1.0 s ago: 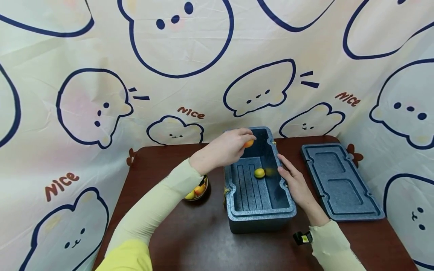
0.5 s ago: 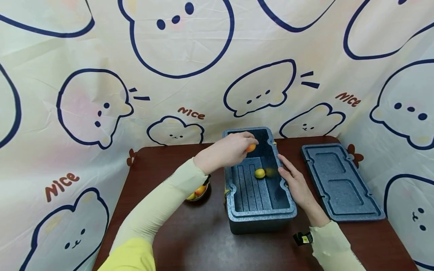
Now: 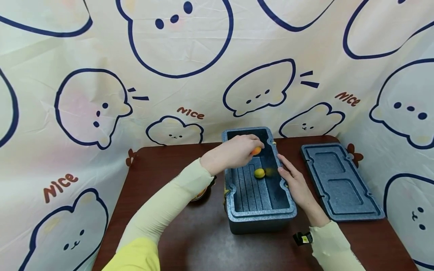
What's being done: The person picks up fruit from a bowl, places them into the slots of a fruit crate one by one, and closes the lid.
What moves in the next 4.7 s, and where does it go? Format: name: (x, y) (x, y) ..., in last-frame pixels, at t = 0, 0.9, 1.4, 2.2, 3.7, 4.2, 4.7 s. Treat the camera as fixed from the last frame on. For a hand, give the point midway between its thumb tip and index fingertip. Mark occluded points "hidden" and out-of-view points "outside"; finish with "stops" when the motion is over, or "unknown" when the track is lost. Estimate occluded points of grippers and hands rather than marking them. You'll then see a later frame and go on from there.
small orange-red fruit: (256, 151) (256, 156) (239, 191) stops
left hand: (254, 152) (255, 157) (254, 156) (237, 149) (173, 161) (176, 172) (178, 180)

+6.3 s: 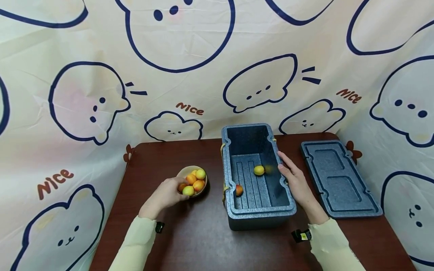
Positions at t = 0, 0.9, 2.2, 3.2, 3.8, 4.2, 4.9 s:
small yellow lemon: (188, 190) (188, 187) (184, 178) (183, 160) (187, 154) (191, 150) (199, 144)
left hand: (185, 191) (184, 187) (181, 179) (181, 163) (186, 156) (189, 151) (198, 145)

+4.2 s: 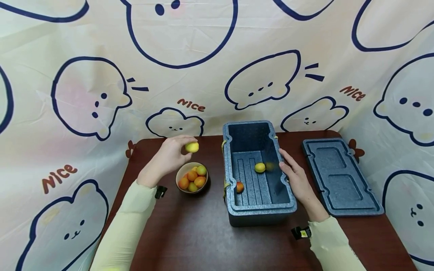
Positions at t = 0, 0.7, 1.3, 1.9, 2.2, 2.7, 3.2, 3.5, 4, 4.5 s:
small yellow lemon: (192, 147) (200, 141) (206, 137) (215, 134) (221, 132) (226, 132) (234, 133) (236, 133) (241, 135) (247, 137)
left hand: (190, 148) (199, 142) (206, 138) (215, 135) (220, 134) (225, 135) (233, 134) (235, 134) (241, 137) (246, 139)

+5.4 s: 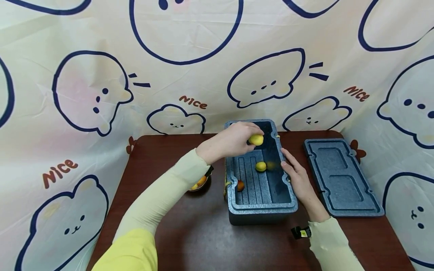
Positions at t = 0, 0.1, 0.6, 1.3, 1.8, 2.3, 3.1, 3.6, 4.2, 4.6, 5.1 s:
small yellow lemon: (256, 139) (257, 139) (259, 142) (259, 148) (237, 158) stops
left hand: (256, 141) (256, 142) (259, 144) (257, 147) (257, 148) (251, 147) (202, 145) (189, 158) (191, 169) (191, 172) (191, 175)

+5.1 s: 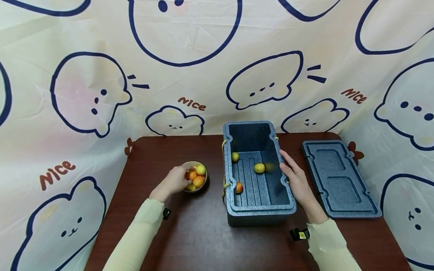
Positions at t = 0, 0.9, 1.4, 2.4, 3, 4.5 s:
small orange-red fruit: (191, 174) (190, 172) (191, 167) (200, 151) (207, 146) (225, 138)
left hand: (189, 176) (187, 172) (190, 168) (198, 153) (206, 147) (224, 139)

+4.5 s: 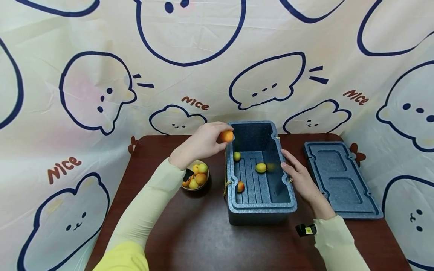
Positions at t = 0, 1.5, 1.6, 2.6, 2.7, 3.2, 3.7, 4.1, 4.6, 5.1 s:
small orange-red fruit: (227, 136) (243, 141) (244, 142) (250, 148) (250, 148) (254, 151) (256, 153) (257, 163) (253, 156) (253, 156)
left hand: (226, 138) (243, 143) (244, 144) (249, 150) (249, 150) (253, 153) (255, 155) (257, 155) (255, 157) (236, 148)

